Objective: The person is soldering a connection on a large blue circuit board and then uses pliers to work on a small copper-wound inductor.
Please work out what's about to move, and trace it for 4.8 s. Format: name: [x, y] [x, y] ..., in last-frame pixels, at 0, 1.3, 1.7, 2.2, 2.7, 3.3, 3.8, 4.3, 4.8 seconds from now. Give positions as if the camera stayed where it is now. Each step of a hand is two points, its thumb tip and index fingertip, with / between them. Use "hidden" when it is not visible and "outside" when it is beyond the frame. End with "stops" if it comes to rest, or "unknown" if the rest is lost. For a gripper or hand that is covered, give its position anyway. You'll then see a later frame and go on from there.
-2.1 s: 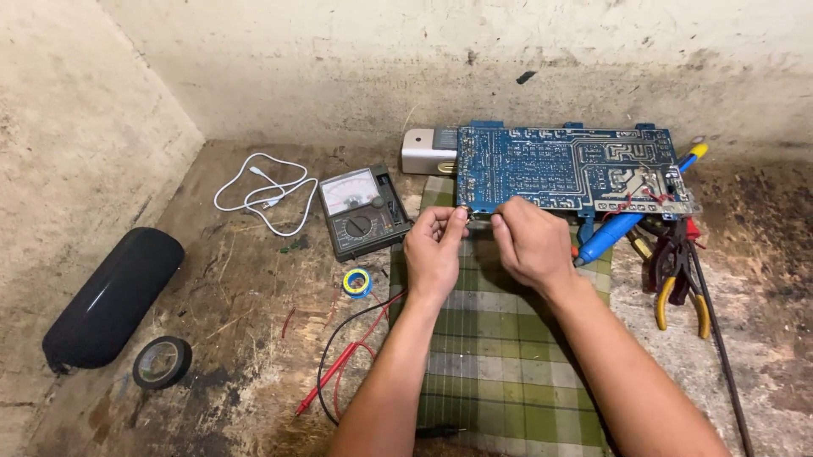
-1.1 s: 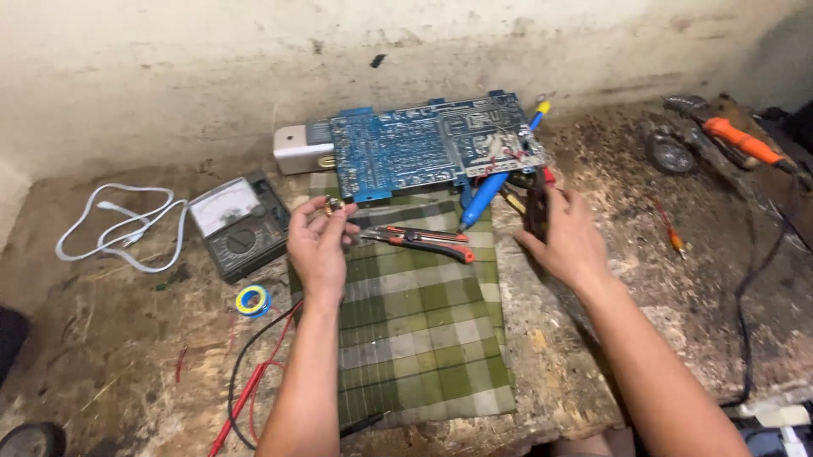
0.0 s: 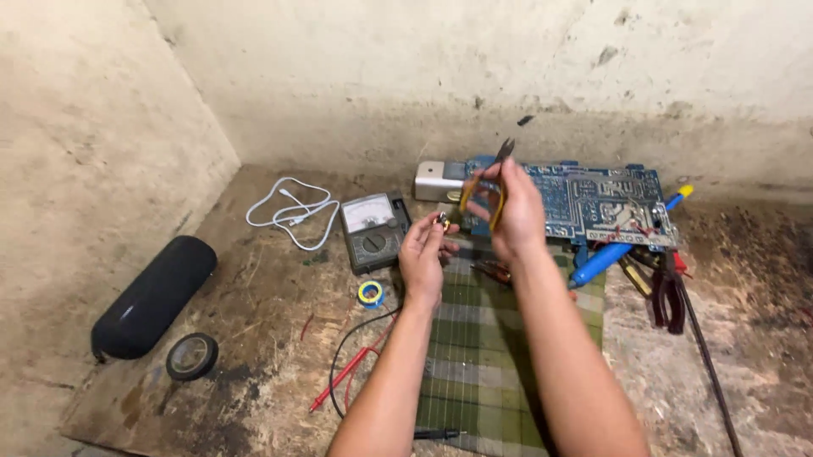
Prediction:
small copper-wound inductor: [443, 220] [424, 125] [435, 125] [439, 127] [436, 132] [411, 124] [414, 127] [408, 124] [419, 129]
yellow-handled cutting pliers: [490, 180] [456, 169] [459, 166] [467, 172] [458, 158] [451, 154] [443, 174] stops
left hand: [438, 225]/[439, 213] [423, 132]/[417, 117] [427, 133]/[421, 118] [435, 136]/[434, 118] [432, 139]/[430, 127] [405, 129]/[403, 115] [407, 133]/[406, 112] [405, 134]/[398, 112] [425, 139]/[409, 124]
right hand: [512, 160]/[489, 175] [459, 160]/[451, 179] [457, 162]/[448, 181] [463, 160]/[460, 187] [460, 163]/[465, 195] [454, 166]/[452, 193] [449, 169]/[440, 194] [447, 170]/[438, 194] [448, 163]/[439, 191]

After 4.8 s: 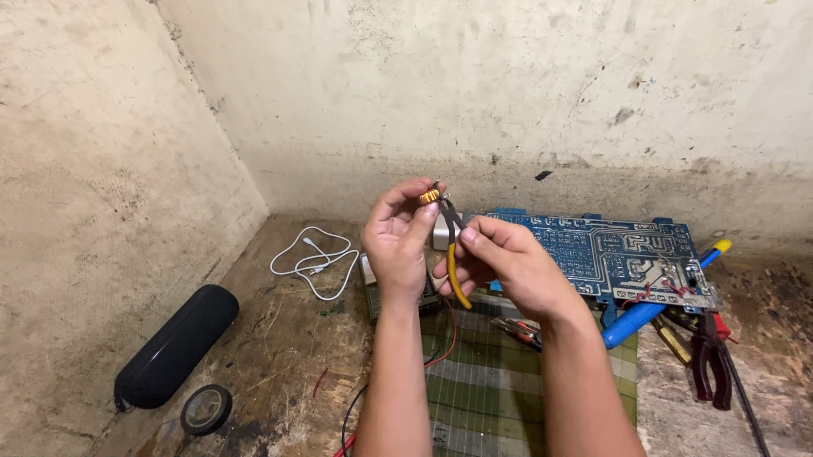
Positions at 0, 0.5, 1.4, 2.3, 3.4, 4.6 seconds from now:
yellow-handled cutting pliers: [455, 244] [462, 249] [452, 232] [482, 229] [451, 250] [450, 251]
left hand: [436, 205]/[421, 190] [444, 214]/[434, 199] [426, 196]/[437, 194] [406, 199]/[442, 201] [420, 198]/[444, 179] [424, 202]/[444, 173]
right hand: [457, 231]/[449, 258] [462, 235]/[457, 262] [455, 233]/[453, 269] [490, 215]/[471, 244] [461, 240]/[448, 266] [459, 235]/[454, 265]

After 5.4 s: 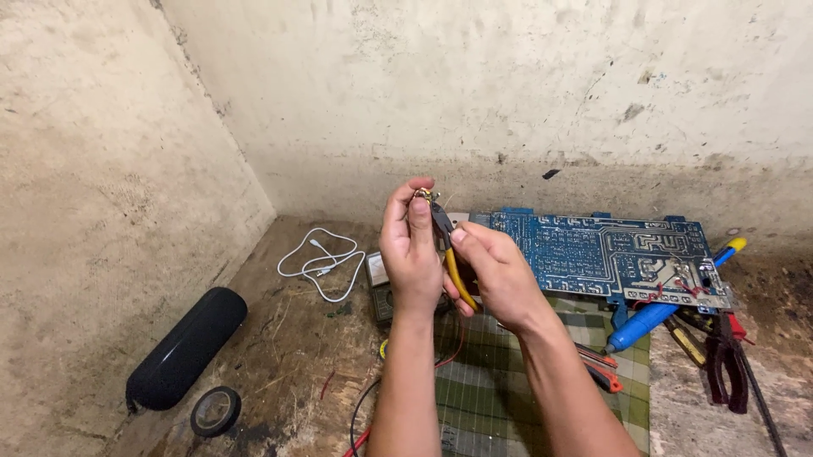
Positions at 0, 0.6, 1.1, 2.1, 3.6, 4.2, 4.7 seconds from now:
small copper-wound inductor: [423, 196] [423, 194] [412, 195] [441, 200] [386, 219] [415, 216] [404, 220]
yellow-handled cutting pliers: [448, 246] [483, 225] [445, 249] [463, 252] [449, 254] [446, 270] [433, 278]
left hand: [418, 201]/[427, 184] [402, 192]/[433, 170] [392, 195]/[422, 172] [429, 201]/[451, 183] [354, 205]/[397, 210] [386, 200]/[422, 212] [375, 213]/[410, 217]
right hand: [452, 235]/[447, 263] [489, 223]/[473, 247] [457, 247]/[441, 270] [470, 244]/[456, 275] [461, 267]/[462, 295] [458, 270]/[462, 302] [453, 268]/[456, 293]

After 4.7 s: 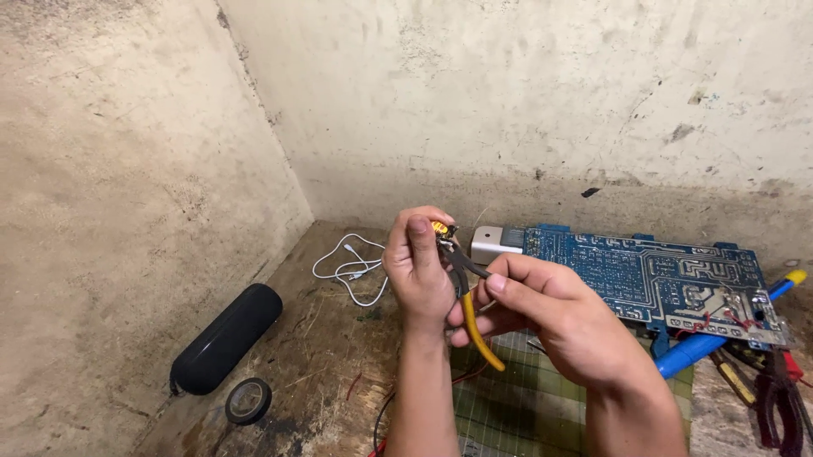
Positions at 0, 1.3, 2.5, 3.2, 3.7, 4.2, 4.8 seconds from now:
small copper-wound inductor: [442, 230] [431, 227] [432, 221] [439, 215] [442, 211] [444, 210] [458, 197]
yellow-handled cutting pliers: [467, 287] [474, 283] [465, 283] [472, 273] [477, 257] [476, 263] [524, 339]
left hand: [415, 221]/[447, 227] [406, 219]/[441, 224] [405, 211]/[439, 215] [414, 209]/[442, 217] [419, 200]/[451, 210] [422, 200]/[449, 200] [450, 204]/[440, 192]
right hand: [488, 279]/[490, 303] [477, 274]/[474, 304] [477, 278]/[476, 310] [474, 258]/[486, 292] [488, 245]/[473, 273] [481, 245]/[471, 273] [551, 274]/[557, 279]

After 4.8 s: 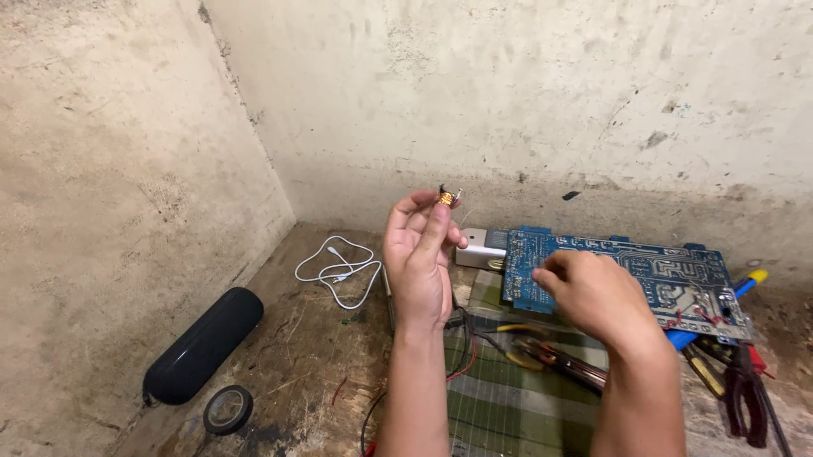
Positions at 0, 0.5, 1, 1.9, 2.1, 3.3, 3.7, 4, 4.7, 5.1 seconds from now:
small copper-wound inductor: [448, 198] [429, 196] [455, 199] [483, 213] [488, 215] [483, 214] [502, 211] [483, 206] [460, 205] [441, 206]
orange and black utility knife: [568, 364] [550, 336] [553, 209] [575, 215] [540, 226] [560, 222] [541, 223] [534, 224] [525, 261] [502, 273]
left hand: [441, 206]/[430, 193] [435, 209]/[419, 187] [461, 211]/[446, 181] [492, 224]/[479, 202] [491, 223]/[482, 199] [471, 221]/[476, 203] [494, 219]/[489, 196] [489, 217]/[469, 197] [455, 215]/[452, 191] [422, 209]/[439, 187]
right hand: [538, 274]/[543, 278] [545, 358]/[550, 350] [543, 209]/[543, 197] [554, 205]/[544, 189] [522, 216]/[514, 198] [543, 209]/[531, 195] [529, 213]/[521, 198] [518, 218]/[507, 203] [524, 265]/[517, 260] [500, 294]/[508, 286]

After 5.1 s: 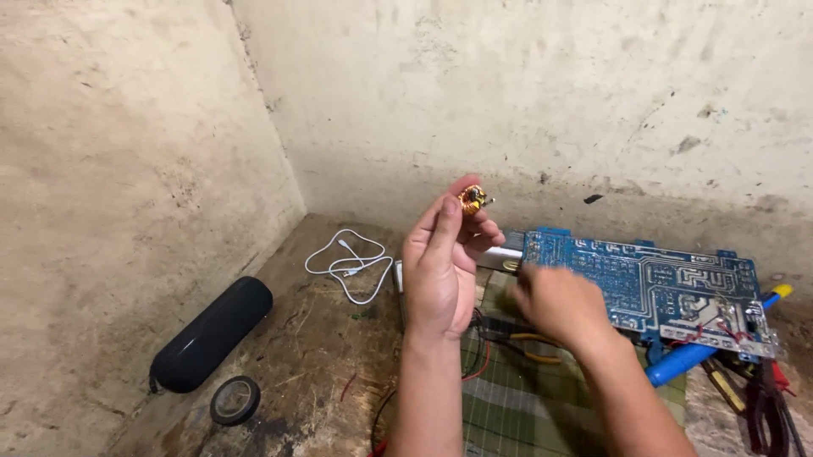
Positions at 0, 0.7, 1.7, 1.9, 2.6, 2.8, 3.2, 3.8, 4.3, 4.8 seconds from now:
small copper-wound inductor: [471, 199] [438, 193] [467, 195] [475, 202] [470, 195] [466, 193] [487, 198] [479, 205] [471, 199] [486, 200]
yellow-handled cutting pliers: [523, 344] [523, 344] [621, 214] [540, 247] [550, 239] [521, 263] [505, 261] [506, 268] [490, 260] [538, 253]
orange and black utility knife: [521, 273] [555, 336] [658, 354] stops
left hand: [452, 202]/[470, 179] [417, 204]/[436, 177] [452, 198]/[463, 178] [465, 199]/[469, 181] [472, 204]/[459, 182] [467, 205]/[462, 180] [485, 207]/[482, 185] [479, 214]/[479, 194] [462, 207]/[471, 193] [476, 206]/[483, 186]
right hand: [518, 294]/[526, 287] [561, 365]/[577, 351] [628, 209]/[599, 230] [520, 253]/[518, 247] [530, 241]/[520, 245] [529, 248]/[518, 286] [516, 256]/[505, 291] [506, 250]/[501, 308] [497, 247]/[480, 287] [538, 240]/[527, 282]

